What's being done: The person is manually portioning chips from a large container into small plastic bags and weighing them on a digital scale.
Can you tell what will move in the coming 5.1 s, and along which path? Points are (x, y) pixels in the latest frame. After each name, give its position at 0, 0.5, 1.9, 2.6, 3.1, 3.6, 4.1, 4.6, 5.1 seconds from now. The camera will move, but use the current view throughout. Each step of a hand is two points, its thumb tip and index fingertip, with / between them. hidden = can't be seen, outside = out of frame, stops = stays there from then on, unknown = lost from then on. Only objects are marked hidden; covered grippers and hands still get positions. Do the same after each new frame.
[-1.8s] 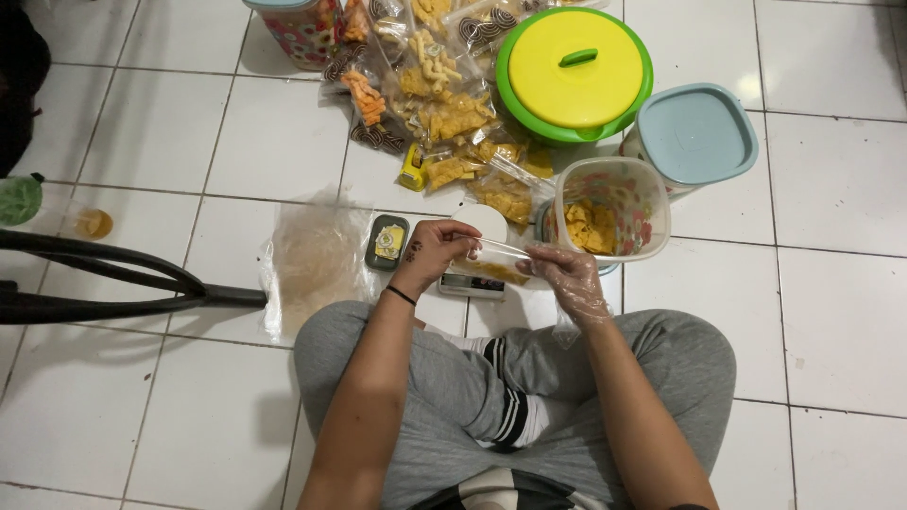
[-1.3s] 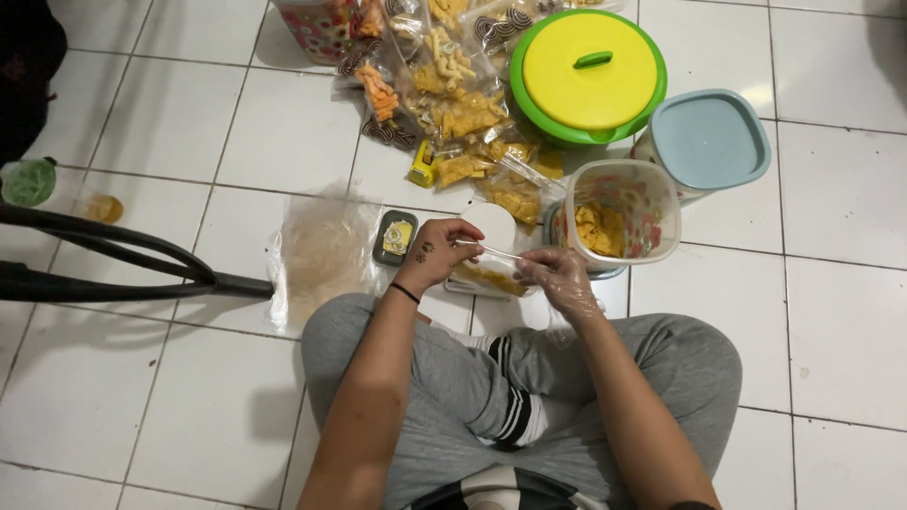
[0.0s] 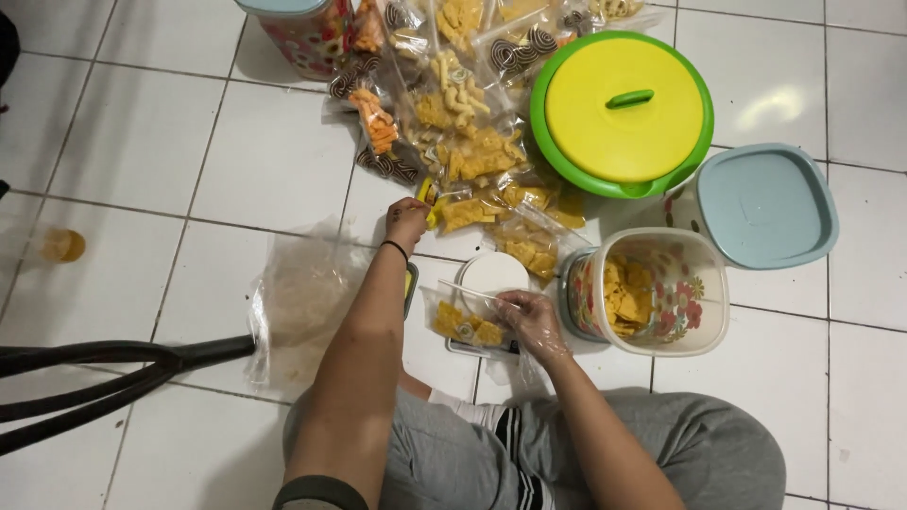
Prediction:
small clear bag filled with yellow chips: (469, 320) (468, 318) (482, 311) (513, 327) (513, 335) (513, 335) (518, 346) (510, 350) (501, 355)
left hand: (424, 210)/(426, 209) (421, 210)/(425, 212) (441, 250)/(427, 218) (498, 314)/(489, 273) (502, 318)/(496, 279) (498, 317)/(487, 285) (504, 327)/(507, 325) (498, 334)/(501, 332) (482, 337)/(488, 337)
right hand: (495, 305)/(495, 301) (495, 305)/(494, 301) (506, 310)/(505, 301) (528, 314)/(529, 303) (525, 319)/(524, 311) (529, 323)/(524, 317) (527, 327)/(524, 322) (521, 340)/(520, 332) (527, 338)/(522, 332)

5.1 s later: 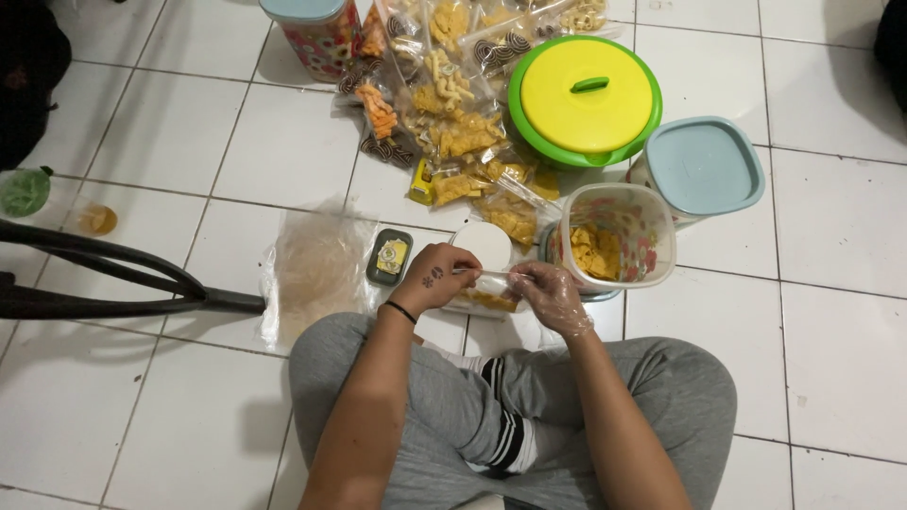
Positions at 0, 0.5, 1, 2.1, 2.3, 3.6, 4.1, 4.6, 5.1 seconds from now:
small clear bag filled with yellow chips: (489, 293) (484, 289) (492, 284) (486, 276) (484, 286) (488, 304) (500, 255) (515, 186) (527, 198)
left hand: (473, 274)/(478, 275) (468, 268)/(484, 260) (473, 275)/(484, 264) (469, 262)/(477, 247) (468, 259)/(475, 250) (474, 274)/(477, 274) (476, 261)/(474, 244) (481, 260)/(479, 249) (482, 262)/(476, 259)
right hand: (512, 282)/(508, 277) (523, 275)/(514, 265) (520, 275)/(522, 262) (520, 271)/(522, 258) (524, 268)/(524, 259) (498, 306)/(499, 301) (516, 241)/(510, 234) (528, 186)/(532, 185) (548, 185)/(553, 189)

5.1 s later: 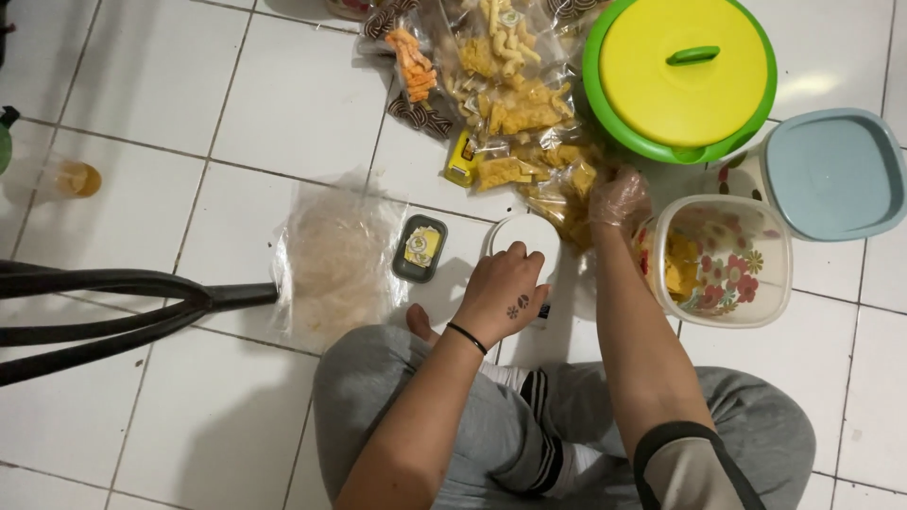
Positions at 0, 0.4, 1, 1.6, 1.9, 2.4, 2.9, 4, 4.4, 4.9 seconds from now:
left hand: (543, 285)/(532, 277) (543, 287)/(534, 276) (532, 285)/(521, 268) (531, 306)/(524, 290) (524, 295)/(514, 276) (328, 297)/(311, 271) (337, 315)/(312, 275) (348, 315)/(315, 273) (345, 314)/(317, 274) (311, 268)/(285, 265)
right hand: (606, 171)/(611, 175) (585, 205)/(599, 185) (544, 298)/(550, 270) (653, 288)/(659, 271) (652, 292)/(660, 280) (510, 296)/(512, 270) (368, 300)/(344, 252) (356, 278)/(351, 261) (366, 280)/(363, 271) (363, 266)/(353, 258)

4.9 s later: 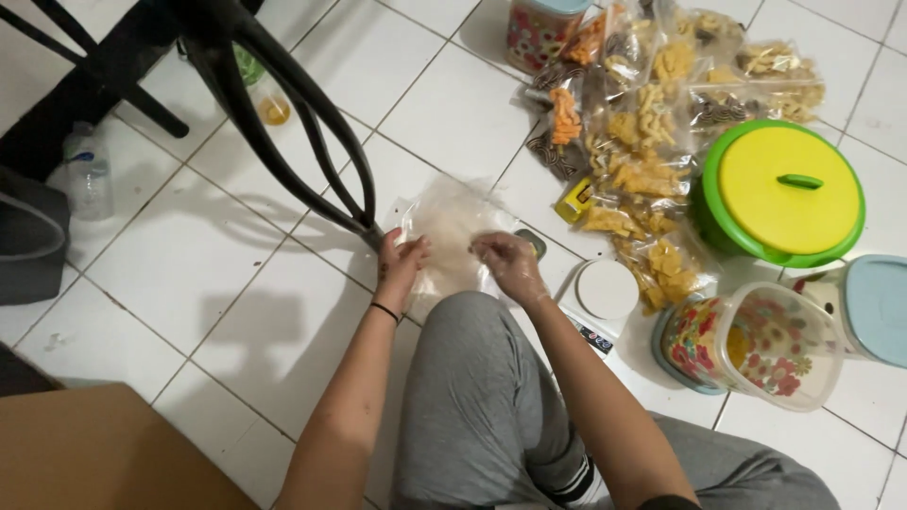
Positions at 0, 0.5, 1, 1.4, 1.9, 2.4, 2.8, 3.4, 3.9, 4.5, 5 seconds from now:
empty clear plastic bag: (451, 252) (603, 262) (636, 323) (632, 338) (635, 338) (640, 332) (637, 337) (634, 337) (638, 332) (635, 349) (616, 370)
left hand: (426, 239)/(398, 232) (601, 240)/(581, 209) (622, 300)/(621, 303) (610, 337)/(610, 340) (612, 340)/(605, 341) (614, 334)/(607, 333) (618, 333)/(615, 332) (624, 332)/(621, 329) (637, 321)/(648, 312) (653, 335)/(670, 330) (660, 354)/(667, 354)
right hand: (478, 250)/(473, 241) (622, 308)/(624, 305) (648, 361)/(669, 340) (629, 362)/(646, 342) (626, 364)/(646, 349) (645, 360)/(653, 365) (646, 362)/(648, 356) (653, 359)/(642, 339) (644, 341)/(636, 325) (640, 347)/(631, 347) (615, 354)/(601, 338)

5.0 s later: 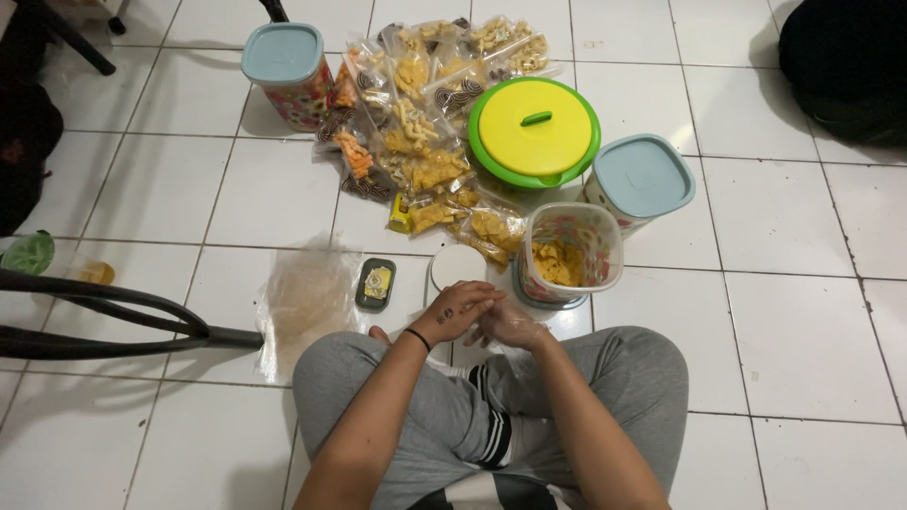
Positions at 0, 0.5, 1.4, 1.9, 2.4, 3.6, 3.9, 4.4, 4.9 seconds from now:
empty clear plastic bag: (479, 329) (475, 311) (469, 278) (462, 294) (463, 292) (467, 288) (469, 289) (470, 290) (476, 288)
left hand: (492, 298)/(502, 295) (497, 310)/(509, 308) (474, 272)/(470, 247) (464, 262)/(468, 270) (464, 281)/(469, 285) (464, 273)/(470, 284) (461, 278)/(470, 284) (457, 278)/(466, 283) (447, 270)/(458, 274)
right hand: (477, 317)/(466, 310) (484, 322)/(486, 315) (463, 328)/(461, 262) (472, 329)/(457, 296) (469, 330)/(459, 294) (465, 342)/(459, 286) (468, 338)/(455, 291) (481, 331)/(460, 308) (496, 318)/(482, 295)

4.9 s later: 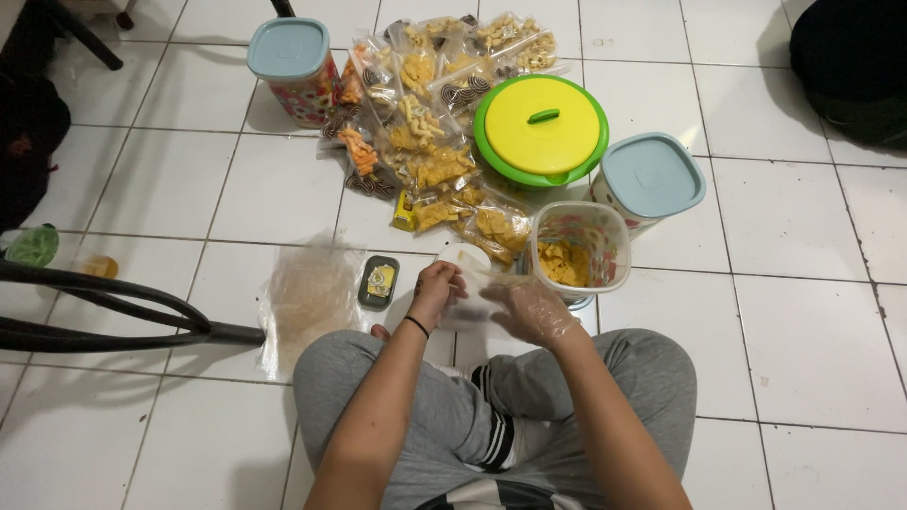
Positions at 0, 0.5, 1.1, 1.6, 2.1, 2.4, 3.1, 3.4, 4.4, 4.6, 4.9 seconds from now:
empty clear plastic bag: (478, 288) (478, 281) (472, 270) (428, 254) (437, 264) (443, 260) (465, 264) (466, 264) (468, 268) (464, 267) (439, 262)
handful of yellow chips: hidden hidden hidden hidden hidden hidden hidden hidden (569, 245) (577, 230) (536, 236)
right hand: (497, 318)/(483, 295) (498, 317)/(483, 299) (507, 281)/(490, 264) (552, 257)/(554, 234) (547, 240)/(564, 259) (545, 246)/(560, 260) (582, 282)/(592, 286) (548, 265)/(558, 266) (572, 261)/(575, 253) (573, 247)/(581, 236) (527, 261)/(525, 224)

